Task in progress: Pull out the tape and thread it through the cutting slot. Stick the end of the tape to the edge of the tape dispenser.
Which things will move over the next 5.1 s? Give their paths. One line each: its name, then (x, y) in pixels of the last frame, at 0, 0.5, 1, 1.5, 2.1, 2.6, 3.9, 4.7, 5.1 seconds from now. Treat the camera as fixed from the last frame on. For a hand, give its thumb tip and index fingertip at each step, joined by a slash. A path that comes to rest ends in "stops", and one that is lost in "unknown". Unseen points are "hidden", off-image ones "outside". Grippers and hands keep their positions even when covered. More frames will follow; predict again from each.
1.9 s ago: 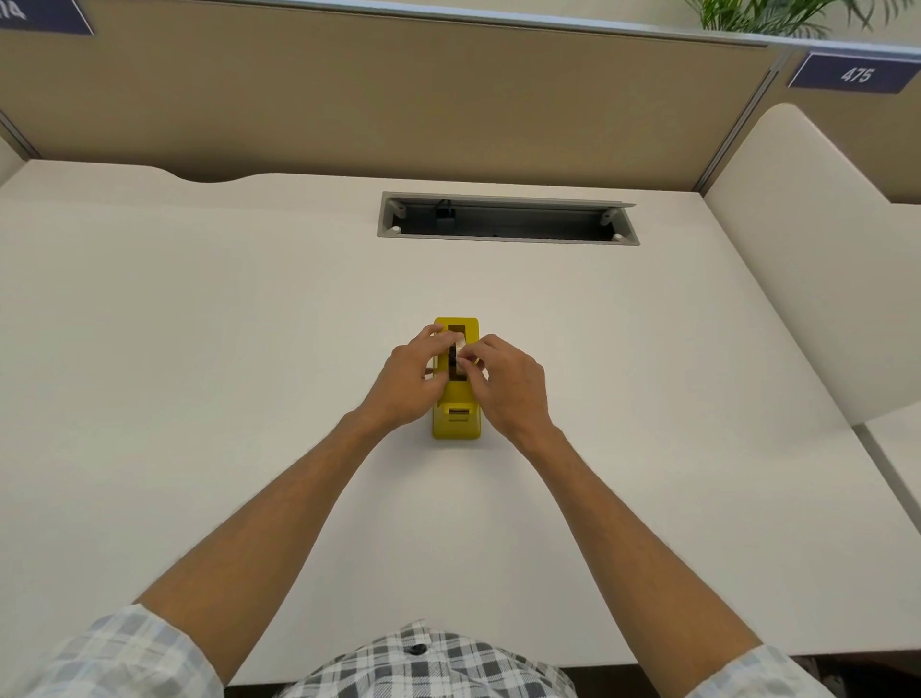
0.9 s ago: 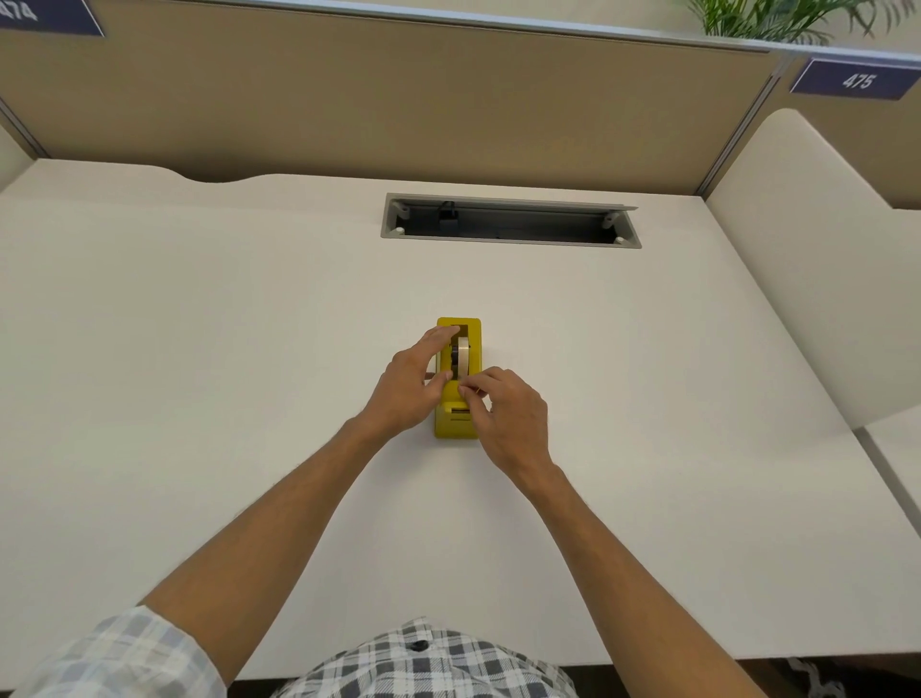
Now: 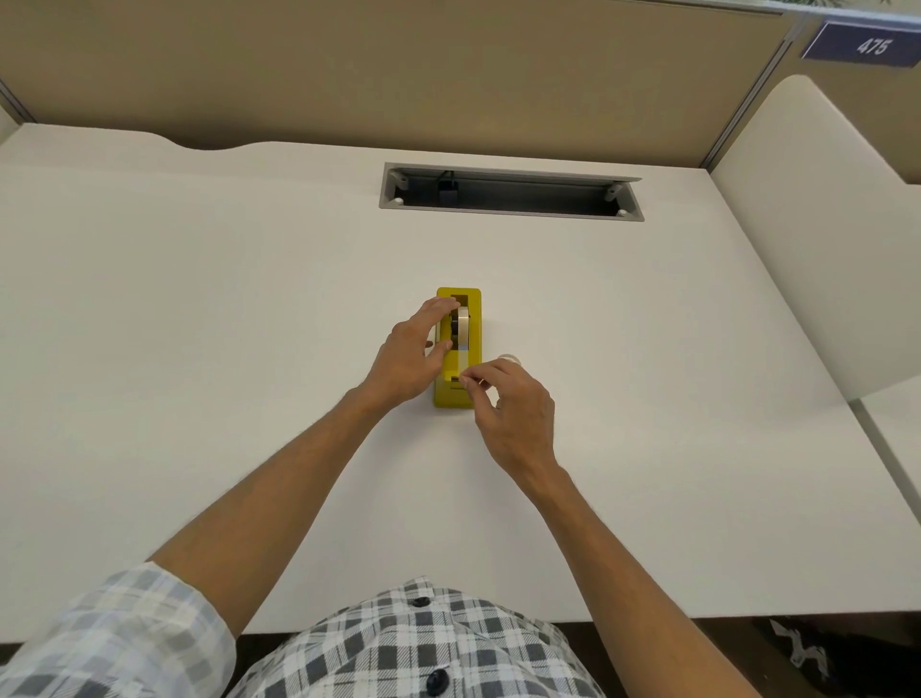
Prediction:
left hand: (447, 344)/(456, 302) (448, 343)/(453, 303) (468, 354)/(455, 366) (471, 352)/(463, 363) (461, 333)/(458, 337) (457, 349)/(457, 304) (466, 341)/(439, 270) (471, 326)/(434, 266) (472, 332)/(435, 267)
right hand: (469, 377)/(463, 379) (466, 390)/(462, 387) (464, 390)/(460, 388) (463, 388)/(460, 385) (466, 384)/(462, 382) (469, 372)/(465, 371) (472, 275)/(472, 276) (470, 268)/(470, 269) (470, 276)/(469, 277)

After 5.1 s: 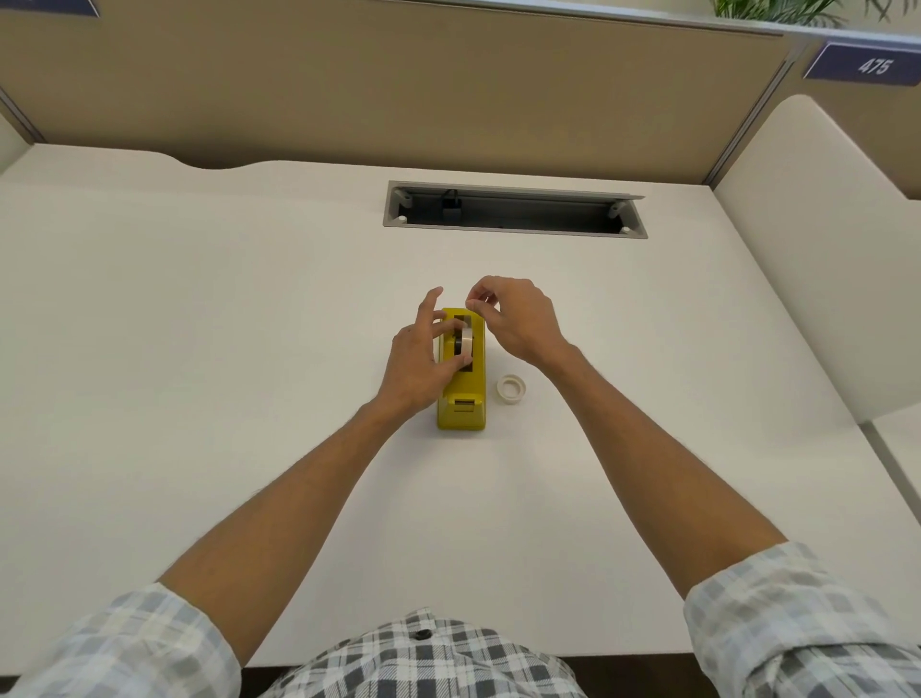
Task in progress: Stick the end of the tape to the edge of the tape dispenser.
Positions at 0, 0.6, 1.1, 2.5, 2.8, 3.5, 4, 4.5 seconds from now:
right hand: (473, 297)/(473, 297) (470, 307)/(471, 312) (471, 308)/(470, 312) (469, 325)/(469, 328) (470, 328)/(468, 329) (468, 334)/(468, 332) (474, 328)/(469, 330) (466, 327)/(467, 331)

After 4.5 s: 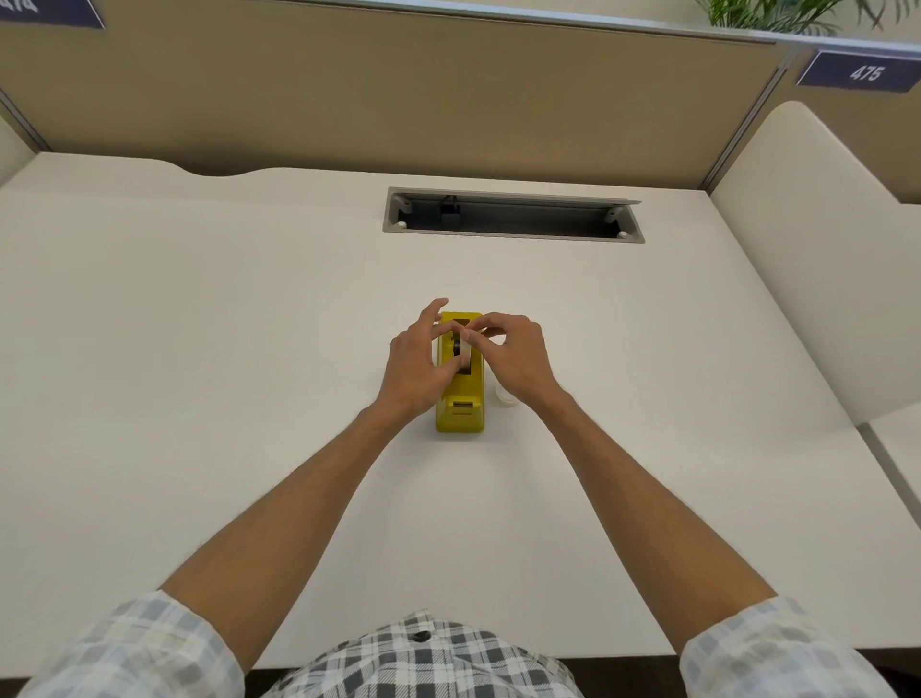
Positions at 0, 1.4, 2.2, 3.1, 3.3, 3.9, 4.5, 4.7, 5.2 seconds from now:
clear tape roll on black spool: (463, 348) (463, 348) (464, 335) (465, 345) (464, 347) (467, 335) stops
left hand: (471, 355)/(443, 300) (459, 366)/(440, 304) (467, 353)/(456, 313) (453, 359)/(466, 334) (459, 365)/(466, 338) (448, 344)/(456, 306) (460, 353)/(458, 308) (452, 349)/(459, 310) (451, 351)/(465, 322)
right hand: (464, 330)/(465, 334) (459, 359)/(457, 332) (464, 353)/(466, 320) (470, 356)/(471, 337) (467, 357)/(476, 340) (466, 343)/(473, 344) (463, 336)/(476, 351) stops

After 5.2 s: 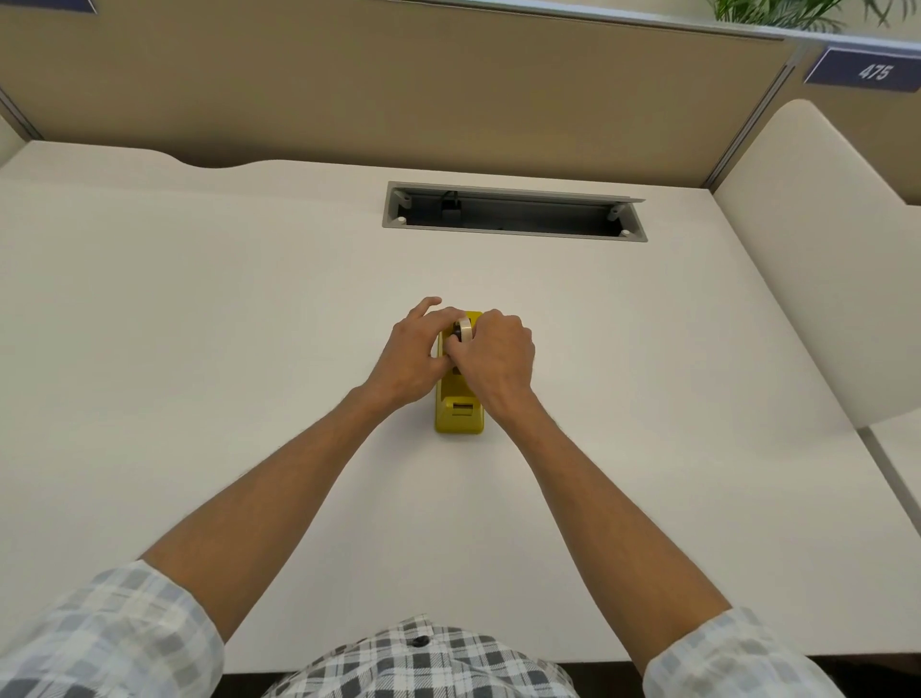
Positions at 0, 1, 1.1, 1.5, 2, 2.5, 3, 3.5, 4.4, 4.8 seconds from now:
left hand: (452, 351)/(466, 322) (459, 360)/(464, 331) (459, 361)/(463, 331) (457, 366)/(464, 331) (468, 360)/(464, 327) (469, 354)/(466, 326) (469, 355)/(465, 327) (468, 357)/(465, 329) (464, 359)/(465, 323) (437, 363)/(458, 321)
right hand: (457, 337)/(476, 348) (458, 342)/(473, 348) (457, 343)/(474, 341) (459, 353)/(465, 336) (465, 345)/(467, 337) (470, 340)/(466, 339) (467, 344)/(464, 339) (466, 348)/(465, 344) (473, 330)/(477, 330) (476, 344)/(475, 344)

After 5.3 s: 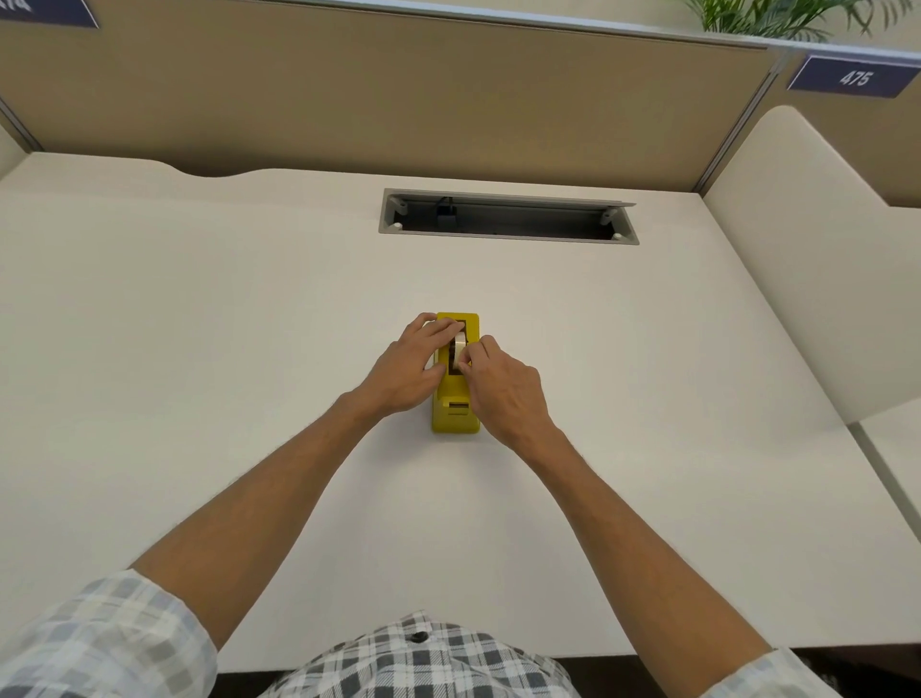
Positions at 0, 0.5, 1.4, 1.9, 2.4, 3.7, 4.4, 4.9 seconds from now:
left hand: (436, 360)/(456, 321) (437, 362)/(453, 319) (442, 365)/(438, 338) (460, 370)/(444, 349) (451, 376)/(428, 349) (455, 416)/(444, 396) stops
right hand: (473, 366)/(471, 363) (466, 379)/(471, 382) (465, 411)/(469, 416) (466, 413)/(470, 415) (465, 418)/(468, 417) (465, 413)/(477, 393) (463, 417)/(468, 397) (464, 415)/(467, 395)

